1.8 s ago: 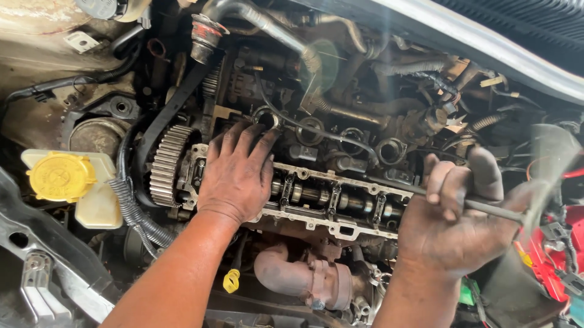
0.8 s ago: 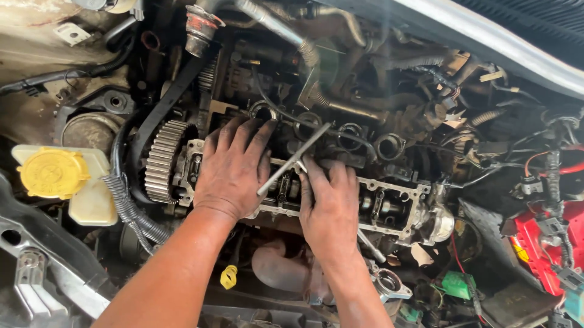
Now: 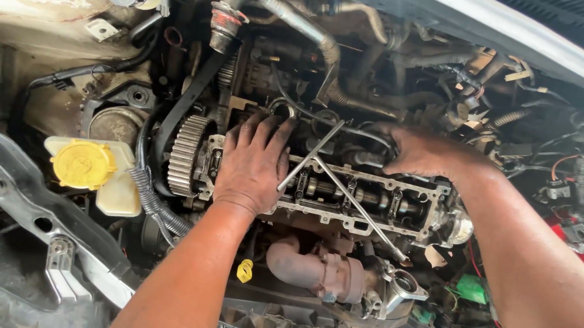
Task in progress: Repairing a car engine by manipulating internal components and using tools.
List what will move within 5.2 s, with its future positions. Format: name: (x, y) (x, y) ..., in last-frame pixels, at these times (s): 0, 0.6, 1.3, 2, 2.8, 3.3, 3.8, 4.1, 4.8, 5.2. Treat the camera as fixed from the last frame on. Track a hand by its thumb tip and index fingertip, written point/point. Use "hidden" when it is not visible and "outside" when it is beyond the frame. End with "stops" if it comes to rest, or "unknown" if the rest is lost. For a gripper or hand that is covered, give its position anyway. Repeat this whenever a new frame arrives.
left hand: (286, 151)/(288, 118) (286, 151)/(286, 119) (285, 153)/(287, 120) (285, 152)/(286, 119) (281, 153)/(284, 119) (285, 152)/(289, 118) (273, 152)/(279, 118) (276, 145)/(276, 122) (275, 146)/(275, 117) (277, 147)/(278, 113)
right hand: (387, 171)/(375, 126) (376, 176)/(372, 130) (385, 177)/(376, 128) (384, 181)/(369, 130) (405, 177)/(381, 178) (395, 177)/(347, 177) (391, 181)/(402, 193) (413, 177)/(400, 176) outside outside

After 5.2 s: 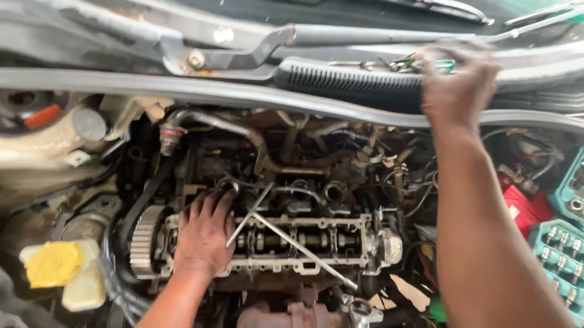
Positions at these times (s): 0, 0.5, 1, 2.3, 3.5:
metal T-handle socket wrench: (286, 237) (286, 237) (410, 244) (309, 193) (299, 217)
left hand: (230, 218)/(227, 190) (230, 215)/(230, 189) (230, 215)/(227, 189) (231, 212)/(228, 185) (224, 228)/(223, 198)
right hand: (425, 54)/(436, 57) (276, 247)/(290, 223) (352, 250)/(357, 238) (290, 198)/(285, 177) (248, 191)/(281, 182)

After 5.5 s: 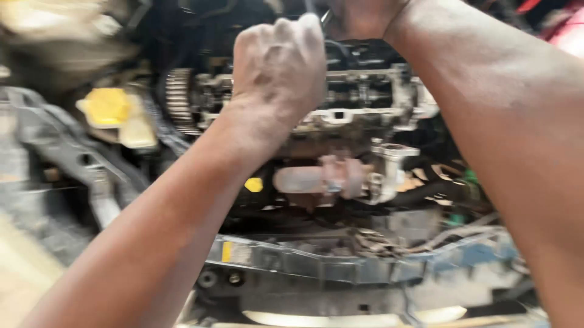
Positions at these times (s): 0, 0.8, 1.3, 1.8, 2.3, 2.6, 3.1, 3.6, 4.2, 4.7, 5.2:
metal T-handle socket wrench: (319, 18) outside outside outside outside outside outside outside outside outside (321, 8)
left hand: (306, 28)/(301, 28) (299, 74)/(289, 42) (296, 70)/(287, 38) (292, 70)/(283, 41) (291, 68)/(283, 41) stops
right hand: (339, 11)/outside outside outside outside outside outside outside outside outside outside outside

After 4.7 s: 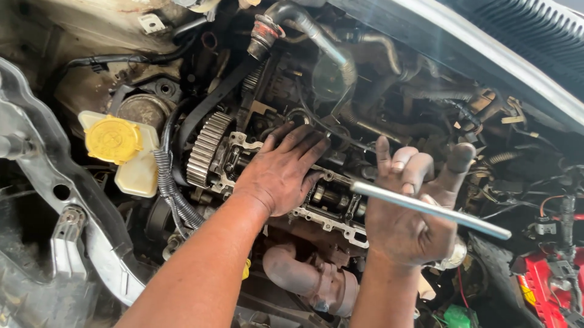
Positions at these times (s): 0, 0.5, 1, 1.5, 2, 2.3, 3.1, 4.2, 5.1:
metal T-handle socket wrench: (415, 203) (385, 207) (406, 200) (400, 199) (403, 175) (386, 200) (424, 204) (427, 186) (396, 200)
right hand: (441, 200)/(453, 149) (427, 227)/(401, 199) (405, 206)/(418, 182) (359, 182)/(389, 181) (389, 170)/(407, 164) (398, 224)/(392, 172) (462, 221)/(465, 165) (523, 235)/(453, 134) (477, 234)/(453, 172)

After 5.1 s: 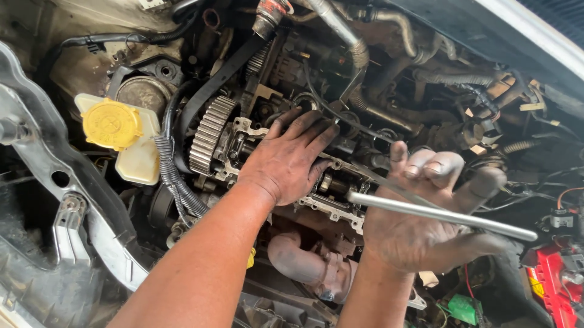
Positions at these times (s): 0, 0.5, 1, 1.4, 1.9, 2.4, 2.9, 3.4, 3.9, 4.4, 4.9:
metal T-handle socket wrench: (415, 200) (421, 210) (444, 176) (429, 209) (425, 210) (305, 172) (312, 166) stops
left hand: (326, 165)/(331, 126) (329, 165)/(333, 125) (328, 162)/(332, 123) (328, 164)/(331, 124) (327, 164)/(331, 126) (330, 181)/(337, 122) (336, 195)/(340, 129) (342, 191)/(342, 129) (344, 190)/(341, 126) stops
right hand: (507, 243)/(483, 174) (495, 225)/(453, 177) (509, 209)/(433, 181) (527, 210)/(436, 169) (438, 214)/(420, 180) (323, 173)/(326, 155) (383, 151)/(383, 137) (352, 168)/(343, 126) (358, 170)/(351, 122) (356, 168)/(353, 119) (351, 162)/(346, 130)

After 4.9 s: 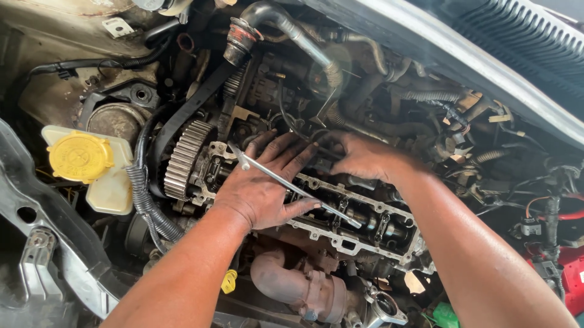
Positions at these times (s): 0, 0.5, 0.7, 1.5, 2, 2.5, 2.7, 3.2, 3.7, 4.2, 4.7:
metal T-handle socket wrench: (283, 181) (283, 181) (283, 181) (283, 181) (283, 181) (283, 181) (283, 181) (296, 185) (566, 272) (528, 238) (507, 259)
left hand: (318, 203)/(310, 141) (315, 205)/(299, 146) (313, 206)/(291, 152) (311, 207)/(290, 159) (312, 205)/(297, 154) (314, 203)/(310, 139) (314, 202)/(308, 138) (304, 196)/(313, 144) (313, 200)/(312, 142) (313, 198)/(312, 141) (314, 196)/(310, 142)
right hand: (324, 175)/(319, 142) (358, 179)/(330, 187) (352, 183)/(344, 188) (333, 188)/(340, 192) (353, 181)/(335, 188) outside (558, 214)/(559, 190) (310, 197)/(319, 178) outside/(537, 274) (491, 226)/(468, 213) (448, 222)/(465, 210)

